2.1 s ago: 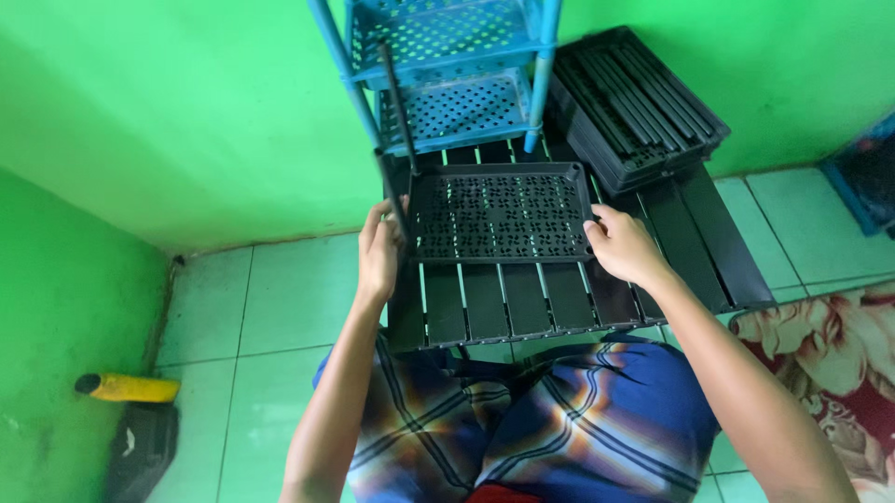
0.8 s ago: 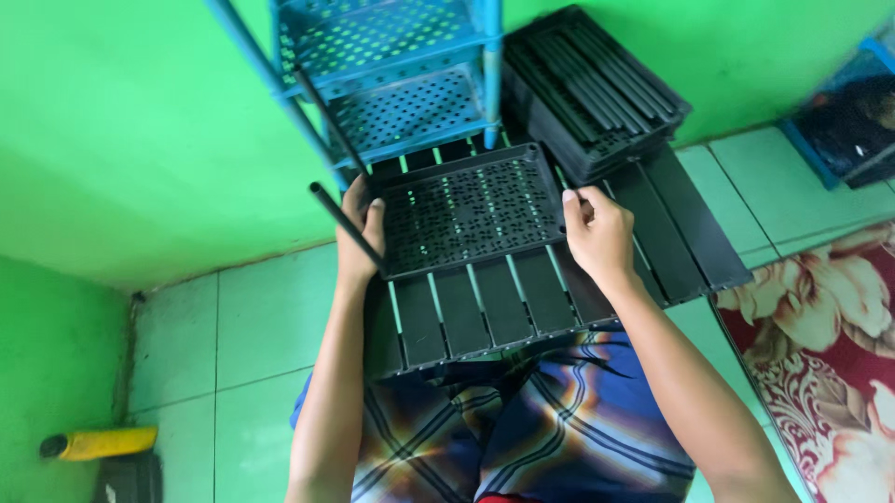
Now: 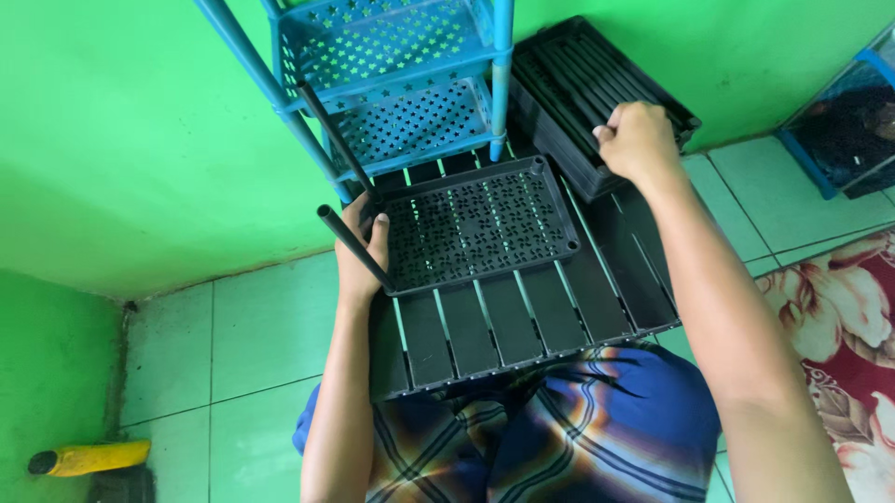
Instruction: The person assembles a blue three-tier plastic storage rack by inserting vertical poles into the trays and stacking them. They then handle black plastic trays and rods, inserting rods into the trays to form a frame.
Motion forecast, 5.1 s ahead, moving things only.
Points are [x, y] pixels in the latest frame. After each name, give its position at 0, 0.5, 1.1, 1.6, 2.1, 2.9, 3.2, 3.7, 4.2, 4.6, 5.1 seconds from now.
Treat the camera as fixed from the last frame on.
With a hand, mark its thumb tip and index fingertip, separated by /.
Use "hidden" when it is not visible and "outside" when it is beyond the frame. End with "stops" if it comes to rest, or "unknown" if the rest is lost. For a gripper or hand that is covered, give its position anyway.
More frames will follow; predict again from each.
black plastic rod: [598, 81] [673, 50] [622, 51] [581, 45] [598, 56] [675, 171] [662, 185] [621, 205] [624, 204] [640, 200] [631, 208]
stack of black trays holding rods: [594, 98] [594, 98] [594, 98] [594, 98] [594, 98] [594, 98] [594, 98] [613, 97] [611, 98] [612, 98] [624, 101]
left hand: [383, 217]/[364, 195] [379, 218]/[359, 195] [380, 217]/[360, 195] [382, 218]/[360, 196] [382, 219]/[363, 197] [313, 265]/[309, 261] [467, 317]/[460, 296] [519, 279]/[531, 256] [511, 283]/[526, 259] [510, 284]/[520, 261] [517, 285]/[522, 270]
right hand: [596, 129]/[610, 129] [663, 124]/[638, 123] [595, 168]/[577, 150] [591, 176]/[577, 154] [575, 182]/[561, 161] [579, 169]/[572, 158] [588, 157]/[577, 147] [602, 167]/[623, 152] [611, 168]/[624, 152] [624, 168]/[637, 150] [616, 160]/[629, 147]

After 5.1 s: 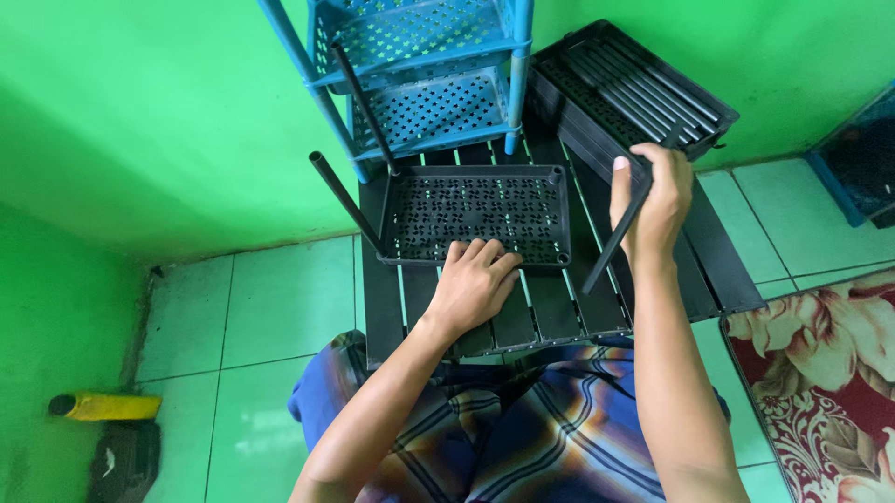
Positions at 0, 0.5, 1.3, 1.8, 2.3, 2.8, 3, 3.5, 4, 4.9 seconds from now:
black perforated tray with two rods attached: [475, 215] [480, 248] [587, 283] [574, 283] [491, 275] [407, 273] [401, 254] [419, 184] [427, 181] [432, 168]
black plastic rod: [631, 211] [633, 250] [856, 330] [851, 392] [870, 464] [668, 208] [665, 199] [687, 191] [690, 193] [651, 118]
stack of black trays holding rods: [629, 101] [629, 123] [629, 123] [629, 123] [629, 123] [626, 111] [630, 108] [625, 109] [626, 107] [602, 83]
left hand: [511, 275]/[517, 260] [496, 316]/[527, 298] [514, 352]/[563, 353] [523, 332]/[494, 285] [439, 288]/[399, 239] [349, 206]/[364, 188] [333, 190]/[368, 166] [351, 101]/[406, 120] [383, 82]/[427, 105] [399, 48]/[442, 65]
right hand: [621, 162]/[635, 151] [570, 202]/[568, 199] [833, 257]/[786, 269] [821, 295]/[768, 302] [852, 347]/[776, 322] [674, 169]/[695, 176] [660, 163]/[682, 173] [668, 156]/[686, 167] [689, 147]/[695, 156] [571, 80]/[569, 86]

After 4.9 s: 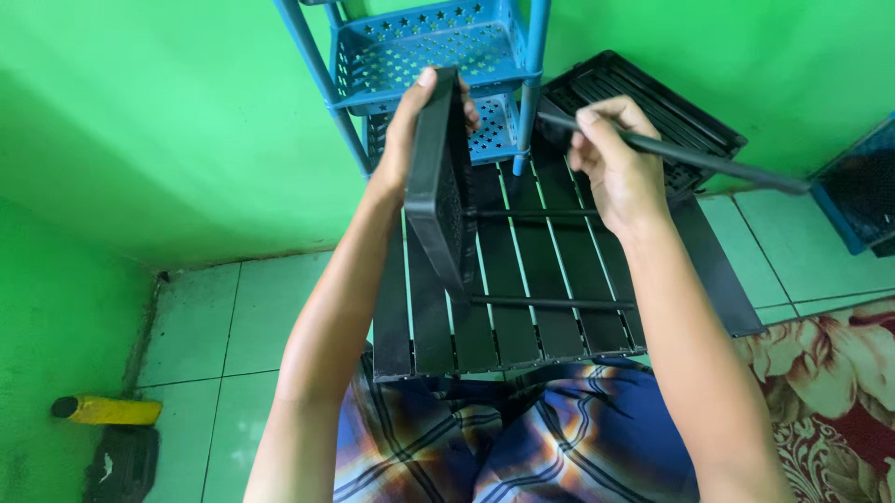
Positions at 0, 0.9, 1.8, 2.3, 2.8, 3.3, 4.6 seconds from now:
black plastic rod: [668, 151] [583, 71] [578, 80] [564, 71] [557, 71] [556, 72] [564, 72]
left hand: [423, 75]/[463, 91] [438, 82]/[469, 67] [455, 63]/[475, 77] [439, 91]/[461, 68] [442, 95]/[452, 85] [444, 91]/[455, 85] [447, 91]/[458, 90]
right hand: [590, 110]/[587, 116] [536, 53]/[515, 73] [668, 68]/[669, 70] [618, 81]/[605, 55] [596, 80]/[611, 69] [591, 84]/[604, 65] [606, 88]/[630, 74]

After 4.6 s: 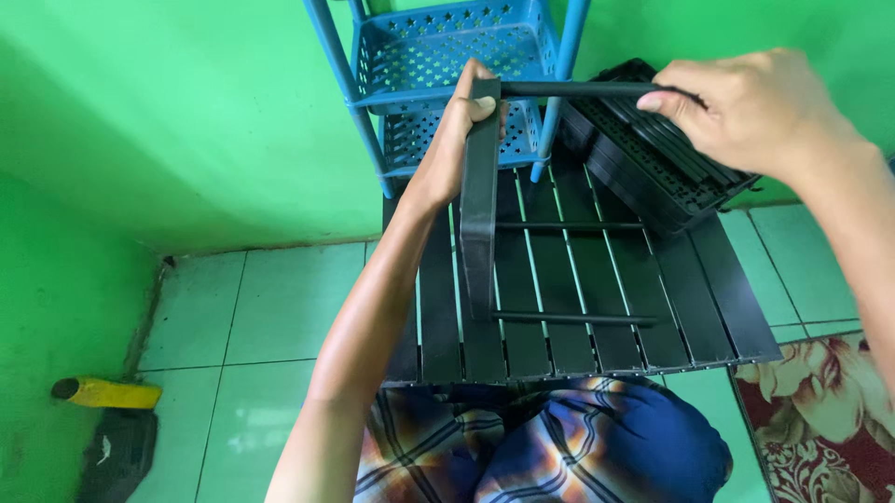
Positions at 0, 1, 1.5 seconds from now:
right hand: [648, 110]/[673, 97] [649, 102]/[684, 85] [645, 103]/[666, 76]

